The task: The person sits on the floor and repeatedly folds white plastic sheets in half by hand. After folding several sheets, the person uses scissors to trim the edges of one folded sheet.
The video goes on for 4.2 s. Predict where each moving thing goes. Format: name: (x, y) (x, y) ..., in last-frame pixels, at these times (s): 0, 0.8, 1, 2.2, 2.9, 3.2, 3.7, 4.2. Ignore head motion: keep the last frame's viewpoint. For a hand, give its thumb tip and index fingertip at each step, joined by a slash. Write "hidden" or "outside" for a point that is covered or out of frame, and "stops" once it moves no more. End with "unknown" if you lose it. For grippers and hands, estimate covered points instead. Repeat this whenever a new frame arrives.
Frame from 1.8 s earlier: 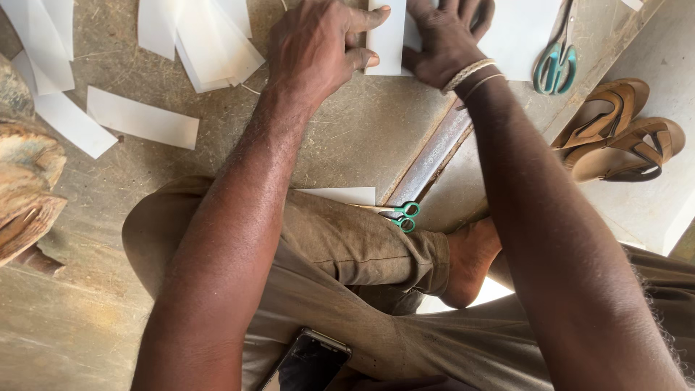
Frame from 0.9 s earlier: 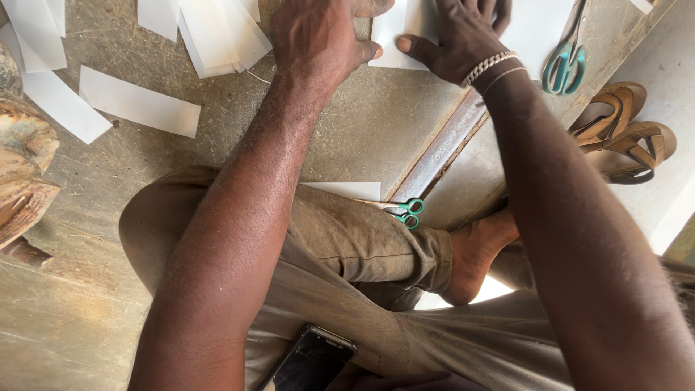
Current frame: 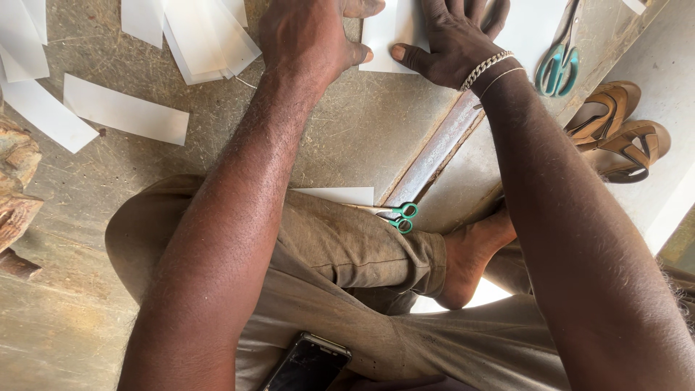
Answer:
left hand: (371, 51)/(366, 7) (363, 49)/(353, 4) (366, 50)/(358, 4) (352, 73)/outside (340, 30)/outside outside outside outside
right hand: (394, 59)/outside (390, 73)/outside (388, 76)/outside (371, 92)/outside (373, 90)/outside (373, 89)/outside (373, 87)/outside (379, 81)/outside

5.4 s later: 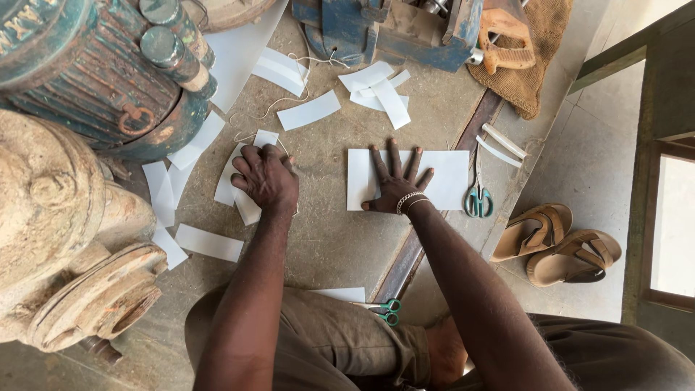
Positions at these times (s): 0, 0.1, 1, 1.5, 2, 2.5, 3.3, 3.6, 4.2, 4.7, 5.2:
large white plastic sheet: (407, 180) (407, 180) (407, 180) (404, 180) (392, 178) (409, 185) (408, 180) (409, 176) (413, 174) (405, 183) (392, 178)
thin white string: (266, 139) (262, 136) (281, 215) (328, 186) (350, 217) (347, 219) (349, 202) (350, 179) (232, 168) stops
white plastic strip: hidden hidden hidden hidden hidden hidden hidden hidden (354, 175) (250, 181) (250, 181)
left hand: (290, 168)/(273, 160) (289, 163)/(282, 158) (261, 319)/(221, 278) (352, 218)/(318, 188) (372, 261)/(349, 216) (366, 264)/(356, 252) (342, 210)/(330, 208) (327, 178)/(316, 181) (367, 239)/(358, 176) (352, 197)/(319, 160) (336, 184)/(324, 166)
right hand: (362, 214)/(372, 148) (361, 214)/(371, 148) (364, 212)/(375, 146) (364, 213)/(376, 155) (376, 187)/(360, 161) (347, 195)/(379, 154) (351, 217)/(350, 160) (352, 215)/(349, 157) (351, 207)/(354, 146) (363, 198)/(380, 144) (367, 198)/(361, 166)

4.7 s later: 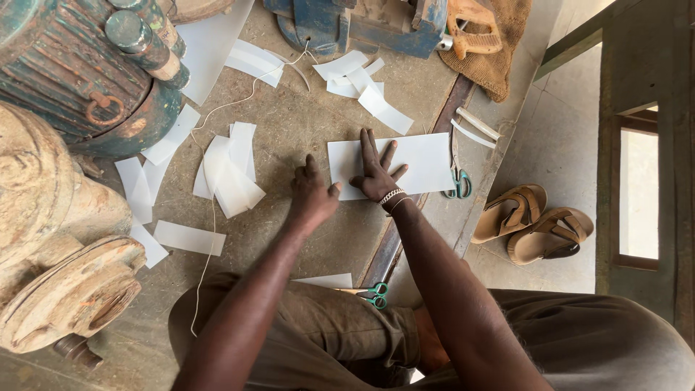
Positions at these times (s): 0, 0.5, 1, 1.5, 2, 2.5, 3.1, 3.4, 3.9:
large white plastic sheet: (391, 166) (379, 162) (375, 158) stops
left hand: (339, 184)/(303, 148) (322, 172)/(308, 155) (321, 173)/(311, 153) (343, 186)/(340, 157) (341, 188)/(342, 162) stops
right hand: (350, 184)/(364, 129) (354, 184)/(346, 153) (347, 184)/(340, 153) (348, 196)/(343, 160) (357, 173)/(347, 139) (343, 183)/(352, 130) stops

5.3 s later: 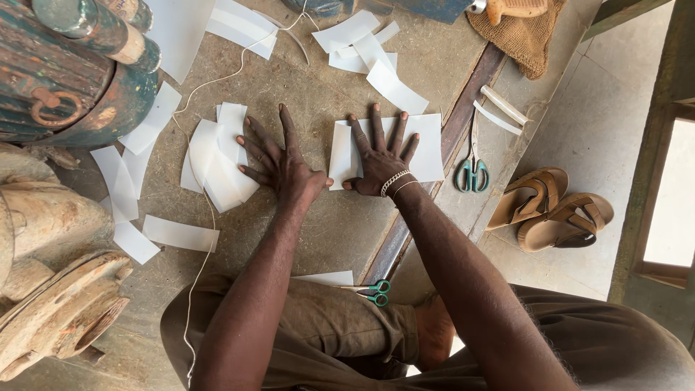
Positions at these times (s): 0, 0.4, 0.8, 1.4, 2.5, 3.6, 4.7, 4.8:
large white plastic sheet: (387, 151) (385, 151) (383, 152) (382, 149) (382, 153) (382, 152) (399, 164) (400, 162)
thin white string: (189, 152) (189, 152) (189, 152) (189, 152) (189, 152) (284, 148) (336, 213) (338, 211)
left hand: (328, 180)/(279, 109) (330, 166)/(274, 94) (321, 142)/(266, 73) (320, 117)/(276, 40) (319, 175)/(285, 105) (306, 183)/(267, 134) (361, 247)/(344, 210) (360, 246)/(345, 211)
right hand: (348, 199)/(349, 118) (348, 197)/(348, 118) (347, 197)/(347, 118) (348, 195)/(348, 115) (341, 194)/(349, 116) (344, 194)/(354, 124) (343, 178)/(384, 125) (341, 179)/(370, 120)

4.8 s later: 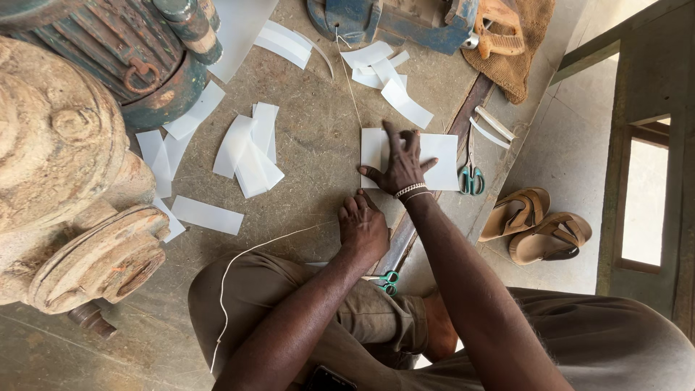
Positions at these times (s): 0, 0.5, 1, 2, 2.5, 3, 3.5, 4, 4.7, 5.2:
large white plastic sheet: (409, 161) (408, 161) (407, 156) (412, 153) (407, 154) (387, 161) (383, 161) (386, 154) stops
thin white string: (359, 195) (353, 193) (352, 170) (270, 84) (264, 145) stops
white plastic strip: hidden hidden hidden hidden (339, 146) (282, 139) stops
left hand: (374, 236)/(360, 204) (366, 212)/(353, 204) (346, 181)/(332, 177) (268, 95)/(251, 82) (341, 187)/(318, 141) (341, 174)/(318, 152) (339, 172)/(326, 146) (334, 165)/(340, 146) (357, 179)/(359, 150) (357, 179)/(360, 150)
right hand: (357, 175)/(383, 125) (355, 179)/(357, 134) (357, 189)/(356, 131) (363, 188)/(358, 128) (349, 182)/(382, 118) (362, 160)/(386, 123) (355, 173)/(354, 144) (353, 181)/(354, 143) (377, 162)/(375, 142) (369, 161)/(377, 124)

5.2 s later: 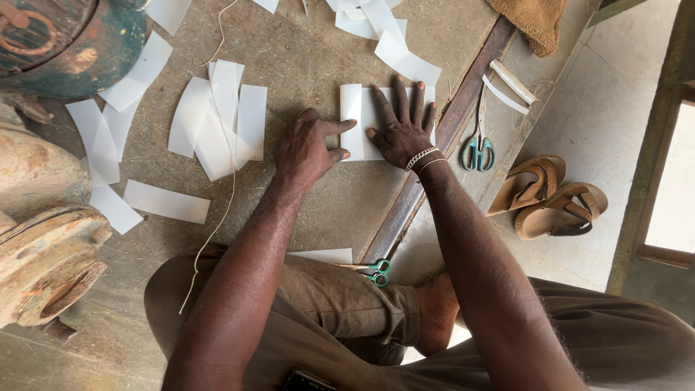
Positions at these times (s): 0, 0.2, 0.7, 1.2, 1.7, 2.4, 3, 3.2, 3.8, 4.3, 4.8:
left hand: (349, 158)/(353, 123) (346, 158)/(351, 125) (346, 159)/(352, 124) (347, 160)/(352, 125) (347, 161)/(352, 127) (340, 165)/(298, 93) (332, 154)/(277, 83) (334, 149)/(275, 77) (333, 110)/(268, 38) (324, 84)/(269, 1) (339, 113)/(318, 23)
right hand: (364, 134)/(374, 88) (362, 136)/(375, 89) (361, 141)/(375, 88) (359, 169)/(375, 88) (357, 168)/(374, 88) stops

